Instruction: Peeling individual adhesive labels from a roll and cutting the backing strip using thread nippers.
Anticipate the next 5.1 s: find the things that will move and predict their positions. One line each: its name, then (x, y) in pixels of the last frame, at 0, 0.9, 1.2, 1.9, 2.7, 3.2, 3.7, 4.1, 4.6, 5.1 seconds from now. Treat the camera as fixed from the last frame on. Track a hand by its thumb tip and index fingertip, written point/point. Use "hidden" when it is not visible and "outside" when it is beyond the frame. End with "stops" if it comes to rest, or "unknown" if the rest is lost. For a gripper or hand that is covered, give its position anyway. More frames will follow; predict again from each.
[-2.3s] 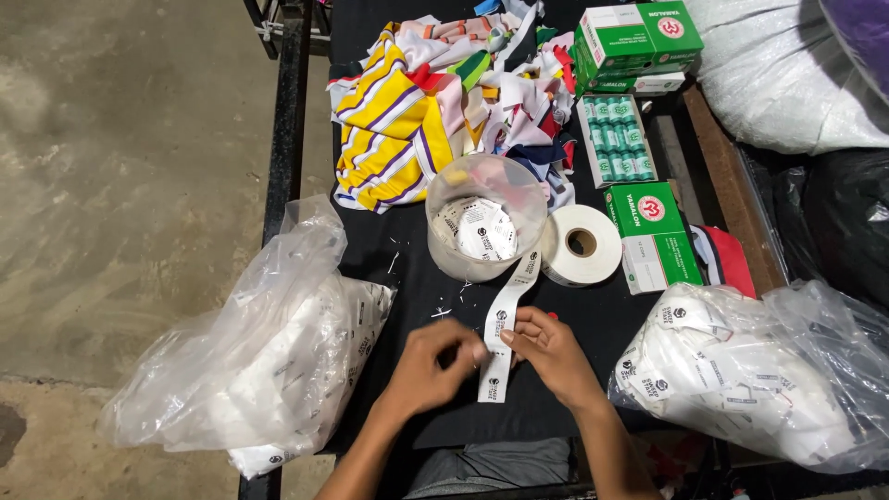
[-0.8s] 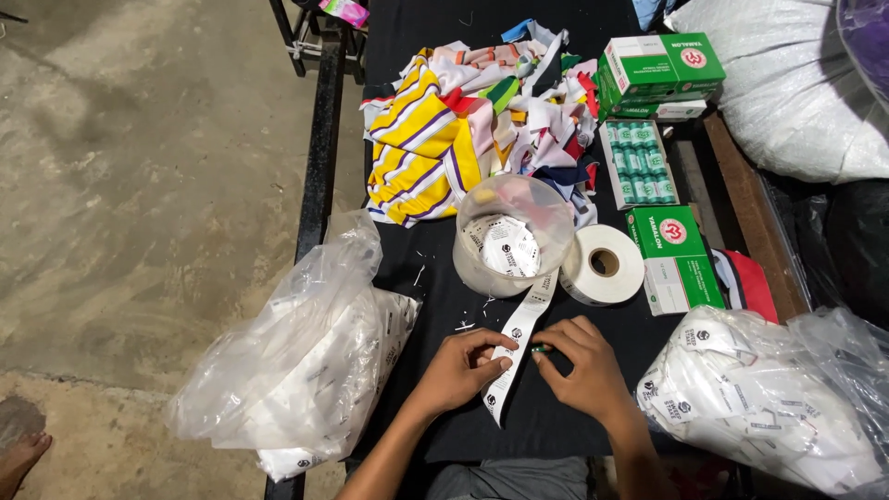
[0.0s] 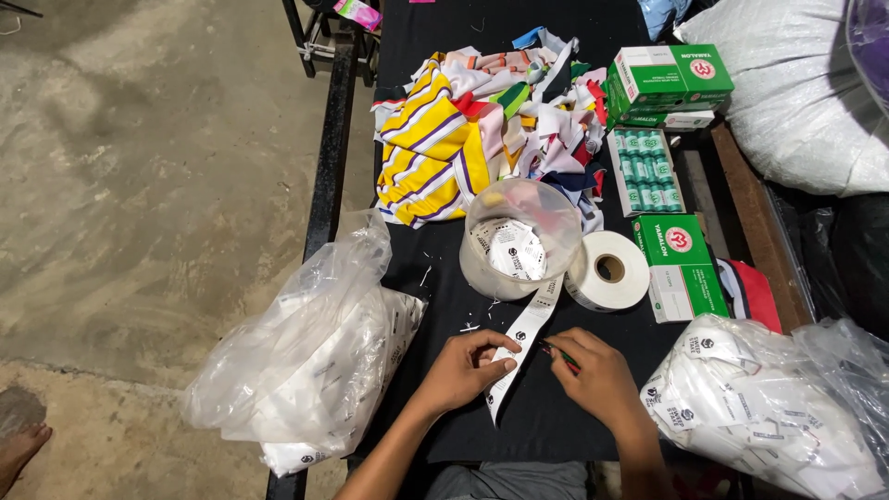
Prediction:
red and green thread nippers: (564, 358) (542, 369) (539, 373) (536, 366) stops
left hand: (515, 363)/(518, 354) (517, 366)/(519, 352) (517, 366)/(520, 351) (517, 367)/(521, 345) (522, 380)/(529, 346) stops
right hand: (554, 353)/(545, 341) (541, 378)/(525, 367) (539, 378)/(522, 372) (542, 369)/(525, 367) (538, 370)/(522, 369) (539, 368)/(523, 366) (538, 366)/(520, 361) stops

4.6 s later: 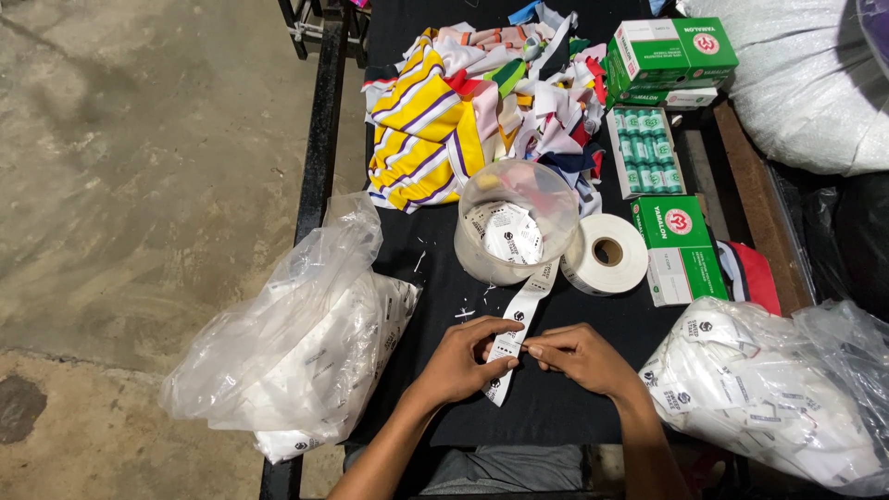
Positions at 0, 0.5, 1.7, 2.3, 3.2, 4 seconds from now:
red and green thread nippers: (533, 347) (534, 347) (534, 347) (534, 346) (533, 344) (556, 338)
right hand: (531, 347)/(513, 343) (530, 347)/(511, 341) (530, 348)/(509, 342) (529, 348)/(511, 345) (524, 348)/(511, 348) (543, 344)/(531, 337)

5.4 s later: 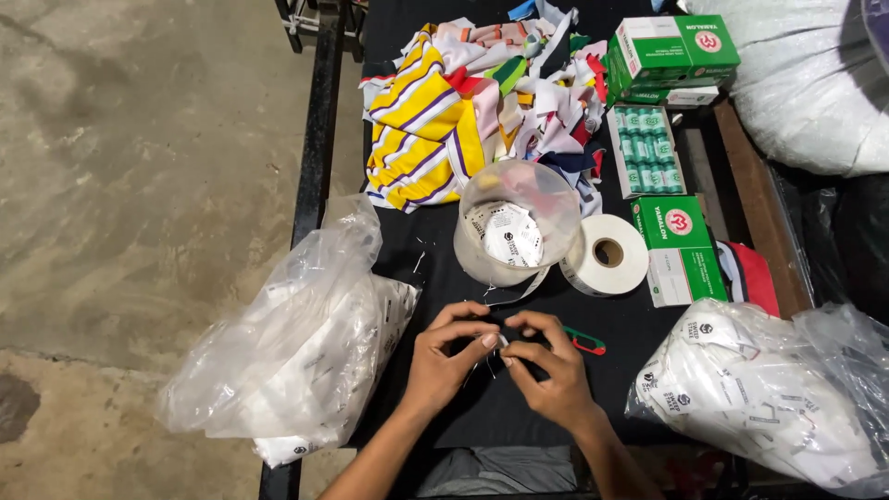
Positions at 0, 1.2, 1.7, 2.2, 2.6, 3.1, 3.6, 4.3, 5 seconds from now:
printed label strip: (517, 296) (522, 297) (522, 302) (526, 332) (520, 313) (519, 320) (511, 335) (514, 327) (508, 333)
red and green thread nippers: (581, 342) (581, 342) (581, 342) (581, 342) (581, 342) (581, 342) (581, 342) (576, 333) (600, 340)
left hand: (493, 337)/(498, 329) (491, 332)/(500, 324) (491, 336)/(501, 328) (487, 372)/(491, 374) (477, 356)/(483, 363) (496, 332)/(491, 327) (508, 350)/(508, 318) (508, 358)/(514, 335) (508, 371)/(512, 310)
right hand: (507, 353)/(504, 351) (544, 211)/(516, 196) (583, 288)/(588, 250) (610, 299)/(602, 270) (513, 339)/(502, 330) (524, 335)/(524, 319) (526, 337)/(520, 325) (564, 339)/(556, 326) (530, 324)/(528, 341)

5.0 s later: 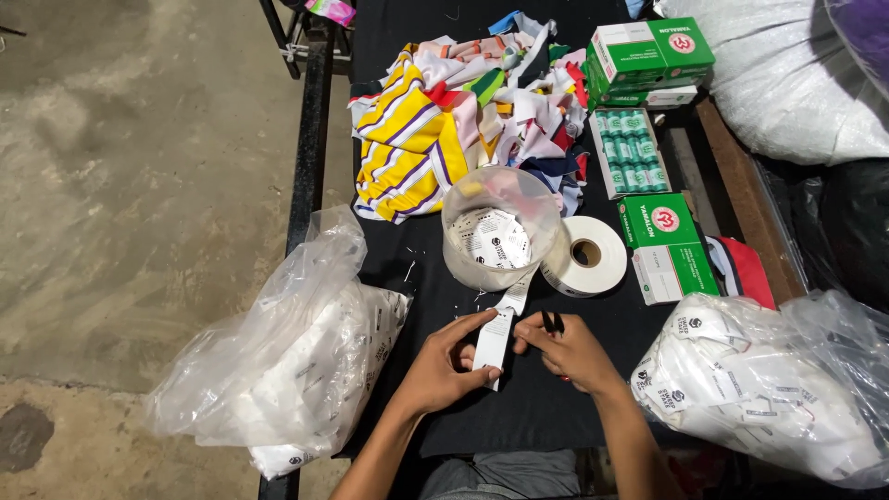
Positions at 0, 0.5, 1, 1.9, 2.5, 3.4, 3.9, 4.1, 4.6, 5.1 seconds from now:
printed label strip: (496, 336) (507, 334) (505, 336) (508, 347) (493, 348) (487, 351) stops
red and green thread nippers: (553, 328) (546, 326) (542, 321) (594, 308) (531, 328) (523, 331) (516, 345) stops
left hand: (496, 374)/(499, 313) (504, 378)/(495, 301) (499, 344)/(499, 320) (495, 382)/(501, 391) (501, 360)/(489, 333) (499, 355)/(497, 345) (497, 353)/(497, 340) (498, 353)/(495, 339) (501, 359)/(500, 338) (501, 362)/(502, 340)
right hand: (519, 326)/(517, 344) (511, 332)/(512, 339) (506, 339)/(503, 344) (561, 298)/(557, 317) (499, 338)/(503, 346) (504, 340)/(506, 340) (513, 356)/(497, 351) (516, 357)/(498, 353) (512, 355)/(500, 354) (512, 354)/(504, 361)

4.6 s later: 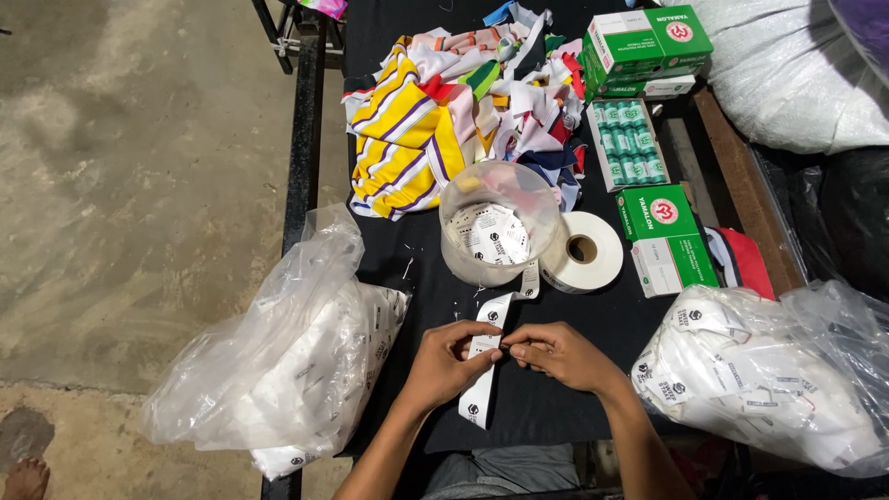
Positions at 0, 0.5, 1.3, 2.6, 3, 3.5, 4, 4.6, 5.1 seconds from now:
right hand: (513, 350)/(500, 349) (512, 349)/(505, 356) (511, 348)/(503, 358) (510, 349)/(498, 356) (511, 350)/(498, 355) (510, 349)/(497, 356) (509, 350)/(495, 356) (508, 351)/(497, 353) (502, 352)/(504, 366)

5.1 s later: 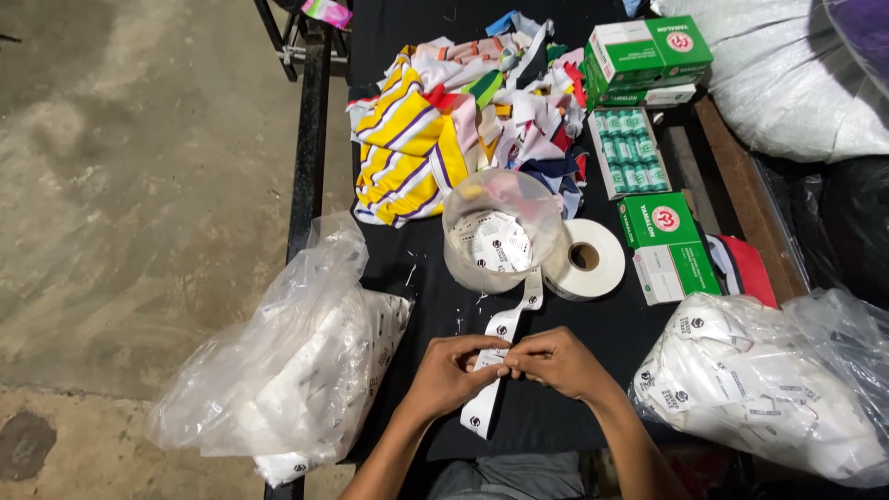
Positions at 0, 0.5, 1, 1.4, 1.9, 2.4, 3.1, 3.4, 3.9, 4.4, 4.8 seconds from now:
printed label strip: (492, 356) (491, 358) (492, 359) (494, 359) (495, 361) (497, 359) (496, 360) (505, 326) (487, 311) (476, 311) (472, 309)
red and green thread nippers: (520, 353) (519, 354) (518, 355) (519, 355) (520, 355) (521, 355) (520, 356) (516, 357) (531, 349) (558, 339) hidden
long cut label piece: hidden hidden hidden hidden hidden hidden hidden (486, 401) (478, 389) (478, 379) (511, 340)
left hand: (506, 368)/(509, 347) (508, 370)/(509, 349) (509, 370)/(510, 349) (510, 371)/(512, 347) (511, 373)/(513, 349) (511, 374)/(513, 347) (515, 376)/(516, 348) (513, 373)/(512, 342) (496, 363)/(495, 324) (489, 344)/(477, 313) (464, 325)/(467, 317)
right hand: (505, 359)/(506, 373) (503, 362)/(505, 375) (500, 365)/(504, 376) (502, 363)/(508, 376) (501, 365)/(509, 376) (501, 363)/(507, 376) (502, 364)/(512, 379) (510, 375)/(512, 364) (521, 353)/(518, 340) (487, 367)/(503, 368) (525, 343)/(513, 344)

